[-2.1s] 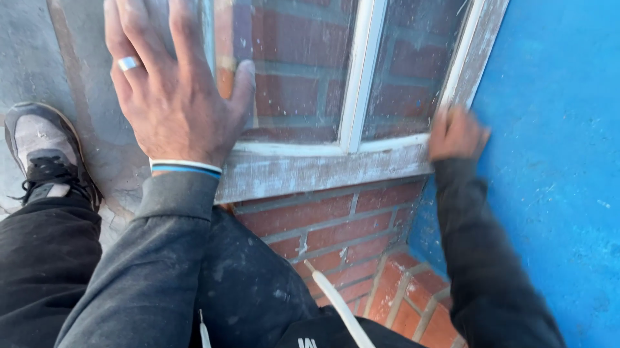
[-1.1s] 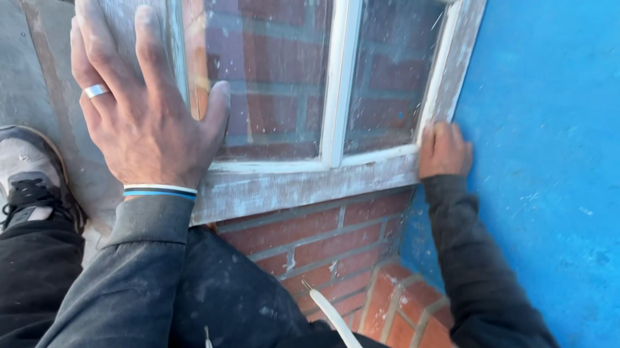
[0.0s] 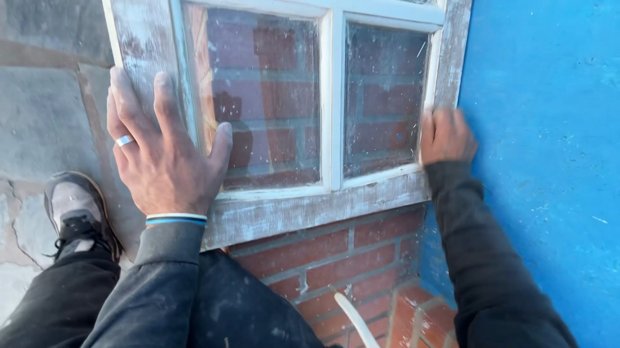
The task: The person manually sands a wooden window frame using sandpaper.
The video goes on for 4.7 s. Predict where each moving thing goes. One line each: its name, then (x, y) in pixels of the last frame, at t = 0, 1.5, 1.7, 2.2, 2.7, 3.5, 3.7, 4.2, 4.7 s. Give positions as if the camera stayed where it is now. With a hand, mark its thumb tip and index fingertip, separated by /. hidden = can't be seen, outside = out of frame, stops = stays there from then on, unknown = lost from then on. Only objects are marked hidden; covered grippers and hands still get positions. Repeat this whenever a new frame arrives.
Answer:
small folded piece of sandpaper: hidden hidden (443, 57) (451, 23) (449, 31) hidden hidden hidden hidden
left hand: (222, 131)/(159, 79) (226, 124)/(163, 65) (224, 121)/(160, 59) (225, 125)/(162, 67) (225, 125)/(163, 64) (224, 124)/(163, 63) (223, 126)/(165, 65) (224, 124)/(165, 61) (221, 120)/(161, 54)
right hand: (427, 111)/(438, 118) (449, 38)/(453, 37) (439, 56)/(446, 55) (448, 39)/(451, 37) (443, 43)/(451, 43) (435, 60)/(448, 31) (420, 74)/(445, 38) (421, 71)/(449, 32) (420, 83)/(446, 44)

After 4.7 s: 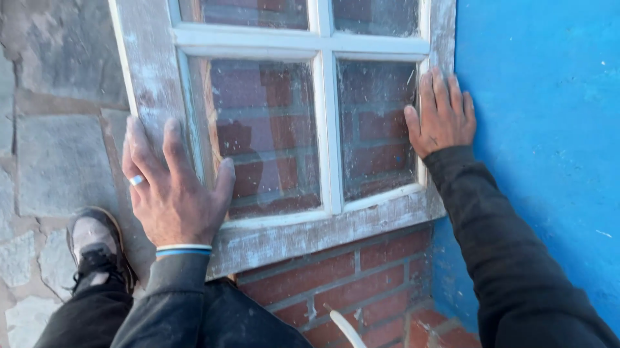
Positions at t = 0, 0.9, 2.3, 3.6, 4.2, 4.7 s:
small folded piece of sandpaper: hidden hidden (439, 191) (550, 227) (523, 196) (423, 98)
left hand: (224, 164)/(169, 118) (229, 168)/(170, 124) (433, 191)/(429, 188) (548, 220)/(552, 227) (524, 199)/(528, 193) (433, 100)/(423, 106)
right hand: (408, 109)/(427, 72) (409, 100)/(429, 64) (467, 158)/(463, 140) (422, 166)/(447, 135) (424, 160)/(448, 130) (423, 156)/(446, 127)

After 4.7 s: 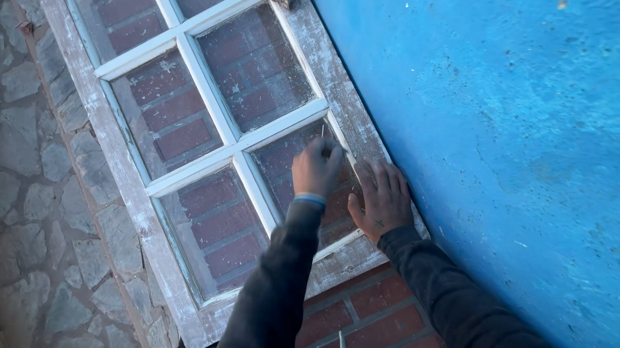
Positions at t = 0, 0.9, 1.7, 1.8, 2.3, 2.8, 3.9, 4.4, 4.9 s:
small folded piece of sandpaper: (328, 151) (325, 104) hidden hidden hidden (326, 118) (329, 113) (324, 109) (330, 122)
left hand: (336, 149)/(335, 155) (328, 108)/(322, 107) (331, 118)/(330, 106) (328, 114)/(326, 104) (337, 145)/(338, 136) (331, 117)/(324, 111) (337, 125)/(331, 117) (349, 132)/(327, 109) (349, 144)/(332, 118)

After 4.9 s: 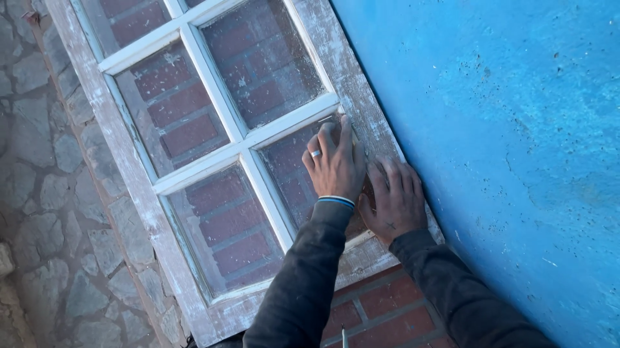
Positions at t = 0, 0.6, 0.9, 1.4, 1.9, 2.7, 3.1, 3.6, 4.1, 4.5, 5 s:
small folded piece of sandpaper: (341, 118) (346, 132) (344, 132) (326, 116) (341, 107) (338, 108) (349, 132) (362, 162) (364, 167) (366, 158) (348, 167)
left hand: (362, 142)/(343, 114) (353, 143)/(348, 128) (337, 130)/(334, 129) (339, 125)/(332, 124) (345, 118)/(342, 109) (339, 117)/(335, 123) (344, 123)/(339, 129) (365, 166)/(362, 177) (368, 170)/(363, 178) (366, 160)/(360, 171) (348, 174)/(347, 175)
right hand: (361, 193)/(371, 160) (363, 194)/(371, 162) (362, 194)/(370, 162) (362, 194)/(370, 162) (362, 195)/(370, 163) (362, 195)/(371, 163) (364, 194)/(373, 160) (375, 193)/(386, 153) (371, 198)/(390, 154) (369, 199)/(387, 157) (368, 197)/(385, 157)

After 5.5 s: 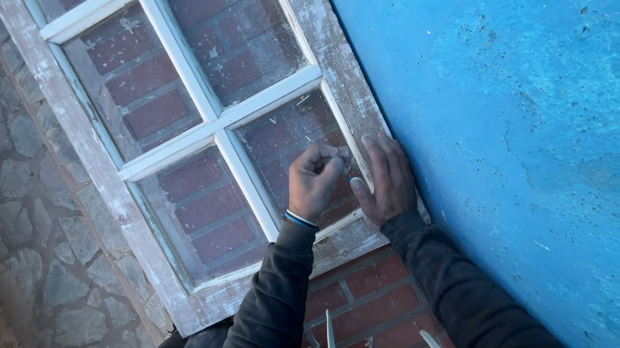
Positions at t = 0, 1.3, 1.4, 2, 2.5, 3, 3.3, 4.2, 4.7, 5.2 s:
small folded piece of sandpaper: (345, 164) (361, 165) (359, 165) (364, 165) (314, 102) (324, 88) hidden hidden hidden hidden
left hand: (336, 157)/(337, 159) (347, 169)/(353, 164) (347, 169)/(353, 163) (357, 171)/(357, 163) (323, 98)/(323, 102) (335, 94)/(327, 99) (339, 96)/(329, 101) (356, 130)/(346, 135) (347, 119)/(338, 125) (359, 146)/(350, 143)
right hand: (354, 178)/(367, 137) (359, 170)/(365, 160) (360, 170)/(364, 159) (364, 168)/(367, 167) (359, 173)/(366, 150) (357, 178)/(366, 149) (359, 179)/(368, 148) (366, 182)/(381, 134) stops

